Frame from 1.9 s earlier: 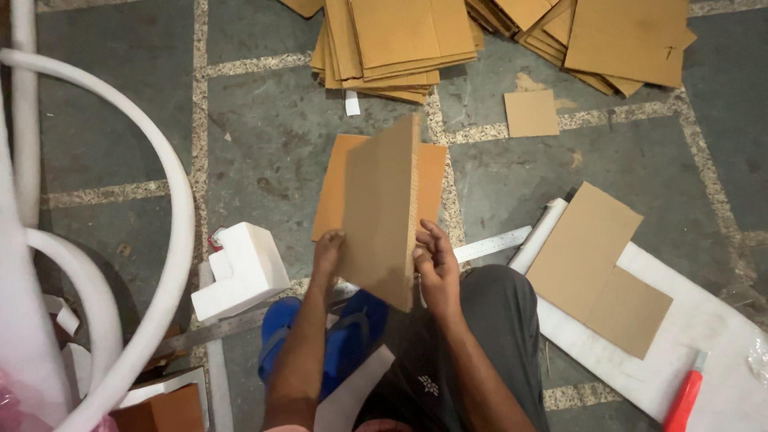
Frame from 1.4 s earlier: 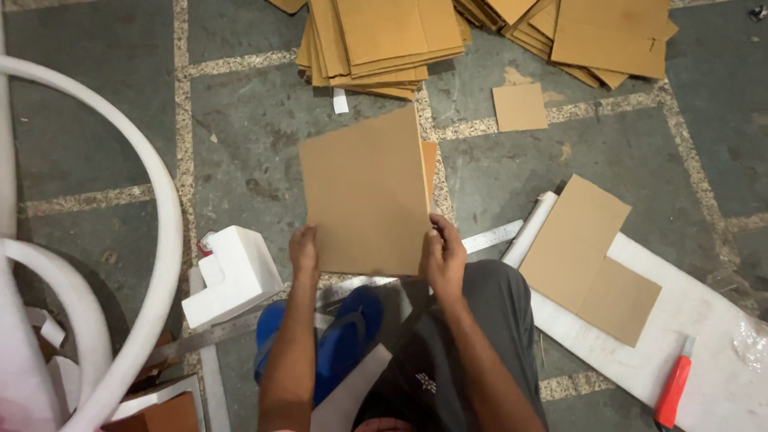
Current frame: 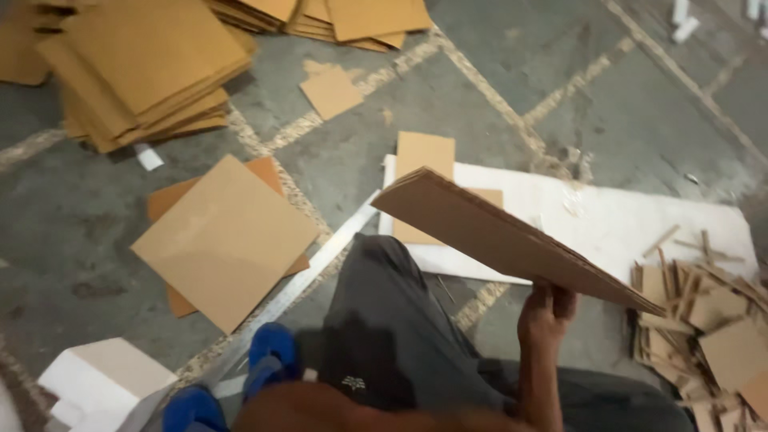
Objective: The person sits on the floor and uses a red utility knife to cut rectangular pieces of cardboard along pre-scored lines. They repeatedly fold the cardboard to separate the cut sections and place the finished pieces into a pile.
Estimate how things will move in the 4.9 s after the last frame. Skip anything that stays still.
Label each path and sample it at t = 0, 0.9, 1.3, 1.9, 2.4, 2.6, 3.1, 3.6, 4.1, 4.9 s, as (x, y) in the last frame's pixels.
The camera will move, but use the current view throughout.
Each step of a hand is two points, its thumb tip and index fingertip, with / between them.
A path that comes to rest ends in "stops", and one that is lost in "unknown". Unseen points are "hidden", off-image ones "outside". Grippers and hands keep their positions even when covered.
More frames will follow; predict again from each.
stack of square cardboard sheets: (504, 240) (524, 260) (523, 266) (527, 256) (610, 263) (592, 256) (546, 261) (532, 258) (562, 202) (509, 220)
L-shaped cardboard piece: (426, 198) (426, 198) (426, 198) (426, 198) (439, 204) (434, 202) (444, 212) (431, 179) (385, 167) (469, 225)
left hand: (363, 359)/(367, 318) outside outside (546, 423)/(602, 416) (422, 190)/(412, 166) (424, 212)/(402, 181) (425, 204)/(413, 186) (406, 159)/(402, 162) (357, 150)/(356, 134) (428, 203)/(431, 192)
right hand: (540, 282)/(546, 273) (556, 323)/(566, 314) (555, 332)/(565, 322) (557, 324)/(570, 315) (610, 333)/(637, 326) (600, 324)/(622, 311) (571, 312)/(581, 304) (564, 305)/(572, 298) (585, 261)/(600, 250) (525, 255)/(547, 243)

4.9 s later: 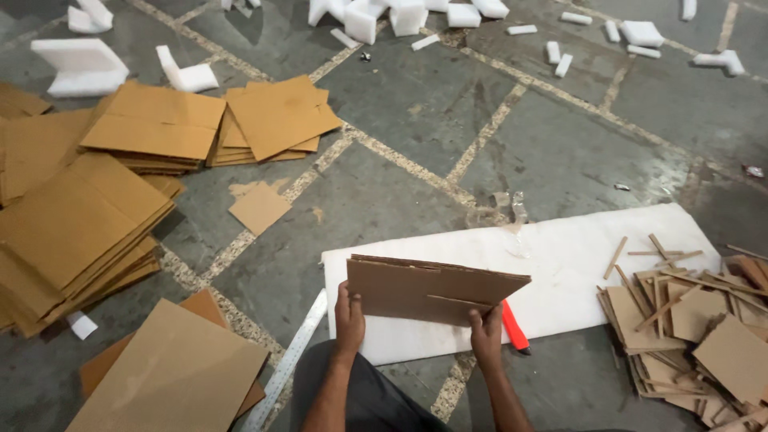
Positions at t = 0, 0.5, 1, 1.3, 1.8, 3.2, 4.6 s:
stack of square cardboard sheets: (442, 283) (447, 285) (493, 251) (486, 250) (442, 290) (366, 217) (347, 208)
L-shaped cardboard piece: (414, 295) (423, 297) (468, 261) (459, 262) (424, 300) (361, 230) (347, 217)
long white foam sheet: (522, 264) (522, 264) (527, 293) (529, 298) (494, 285) stops
left hand: (357, 293)/(358, 281) (374, 297)/(363, 285) (390, 337)/(394, 313) (385, 331)/(387, 317) (367, 290)/(359, 271) (311, 238)/(277, 220) (307, 234)/(294, 226)
right hand: (471, 311)/(488, 292) (469, 317)/(480, 300) (500, 314)/(513, 299) (495, 312)/(502, 298) (464, 315)/(466, 308) (418, 233)/(421, 223) (390, 191)/(390, 180)

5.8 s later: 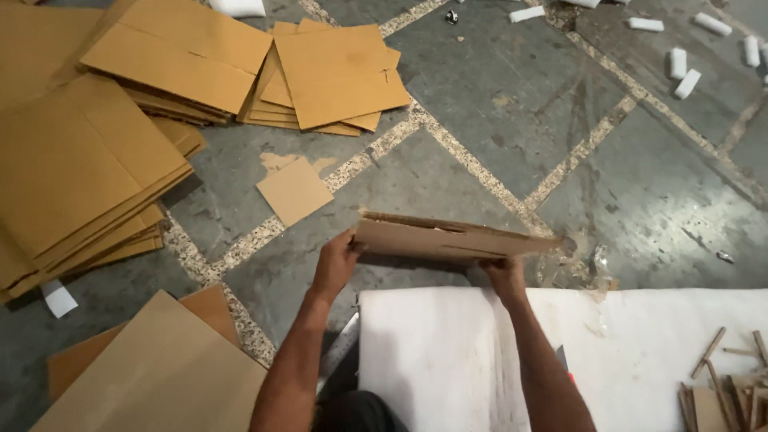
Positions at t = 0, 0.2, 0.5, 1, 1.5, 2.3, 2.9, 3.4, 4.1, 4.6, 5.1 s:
stack of square cardboard sheets: (450, 238) (447, 232) (447, 230) (447, 228) (462, 240) outside outside (544, 382) (531, 346) (527, 346) (527, 384)
L-shaped cardboard piece: (430, 244) (427, 238) (427, 238) (426, 237) (439, 244) outside (521, 414) (520, 383) (504, 357) (502, 356) (507, 389)
left hand: (366, 242)/(364, 229) (366, 243)/(364, 234) (368, 243)/(363, 233) (367, 247)/(363, 235) (371, 251)/(370, 241) (451, 369)/(453, 354) (440, 374)/(442, 357) (442, 367)/(438, 348) (435, 355)/(431, 340) (434, 354)/(434, 340) (438, 361)/(439, 341)
right hand: (480, 263)/(484, 253) (476, 260)/(481, 253) (475, 260)/(478, 256) (477, 258)/(480, 252) (489, 264)/(494, 255) outside/(613, 406) outside/(594, 409) (571, 404)/(577, 390) (575, 407)/(570, 397) (578, 404)/(575, 392) (649, 404)/(624, 385)

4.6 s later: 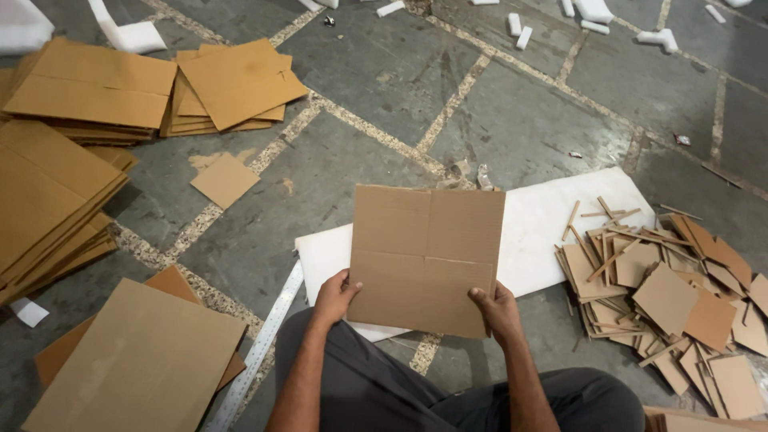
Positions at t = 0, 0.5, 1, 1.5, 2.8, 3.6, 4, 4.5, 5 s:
stack of square cardboard sheets: (430, 258) (435, 286) (451, 265) (439, 238) (400, 220) (364, 192) (363, 191) (362, 192) (349, 179)
L-shaped cardboard piece: (413, 271) (421, 294) (406, 282) (398, 249) (381, 232) (347, 202) (347, 202) (348, 201) (337, 194)
left hand: (360, 284)/(359, 275) (363, 288)/(362, 274) (341, 269)/(341, 266) (356, 278)/(360, 273) (323, 245)/(321, 233) (289, 220)/(287, 210) (288, 213)/(285, 201) (284, 200)/(286, 197) (273, 192)/(282, 197)
right hand: (473, 289)/(474, 284) (521, 272)/(506, 267) (535, 271)/(525, 262) (511, 283)/(501, 272) (451, 249)/(454, 237) (399, 212)/(401, 209) (398, 214)/(399, 210) (397, 213)/(399, 207) (394, 205)/(397, 204)

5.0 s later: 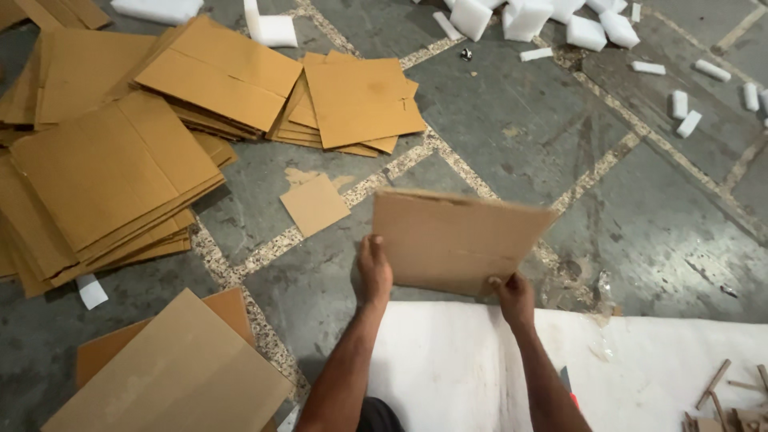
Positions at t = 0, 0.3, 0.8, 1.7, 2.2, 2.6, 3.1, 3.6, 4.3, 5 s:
stack of square cardboard sheets: (456, 240) (448, 220) (441, 202) (436, 240) (439, 234) (438, 229) (456, 301) (457, 333) (507, 331) (486, 341)
L-shaped cardboard piece: (438, 252) (432, 235) (431, 233) (432, 251) (441, 247) (442, 244) (459, 316) (465, 350) (481, 329) (467, 351)
left hand: (378, 239)/(380, 241) (369, 230)/(380, 230) (376, 238)/(385, 242) (372, 233)/(366, 216) (372, 233)/(366, 219) (372, 236)/(366, 219) (382, 302)/(382, 301) (385, 322)/(389, 324) (362, 321)/(397, 315) (427, 377)/(433, 364)
right hand: (494, 279)/(497, 277) (524, 271)/(541, 265) (466, 274)/(469, 269) (472, 280)/(470, 272) (471, 274)/(471, 271) (479, 281)/(478, 276) (517, 363)/(516, 360) (540, 375)/(524, 367) (532, 413)/(526, 396) (525, 423)/(525, 407)

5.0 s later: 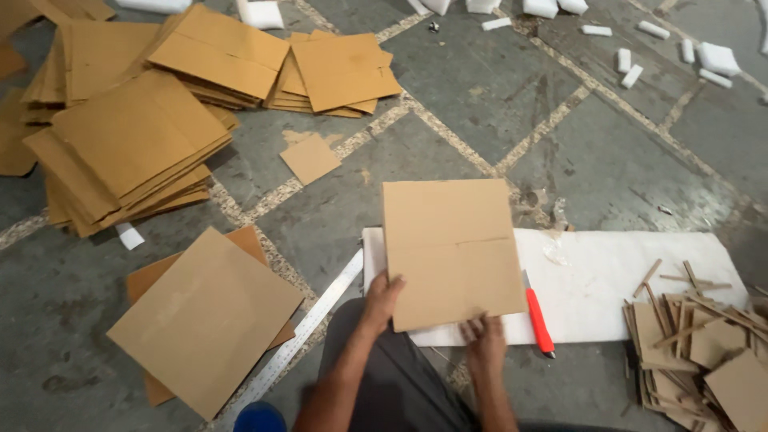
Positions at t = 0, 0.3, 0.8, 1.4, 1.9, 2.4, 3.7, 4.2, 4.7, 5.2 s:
left hand: (403, 277)/(409, 270) (406, 261)/(412, 253) (406, 265)/(397, 257) (389, 262)/(389, 253) (390, 262)/(390, 253) (390, 261)/(389, 252) (389, 261)/(389, 247) (389, 261)/(390, 246) (392, 263)/(391, 247) (399, 257)/(397, 234)
right hand: (489, 316)/(490, 307) (513, 306)/(517, 297) (499, 310)/(504, 303) (499, 315)/(507, 307) (499, 312)/(505, 306) (496, 314)/(511, 303) (493, 320)/(510, 297) (492, 323)/(508, 298) (496, 323)/(508, 300) (503, 325)/(510, 318)

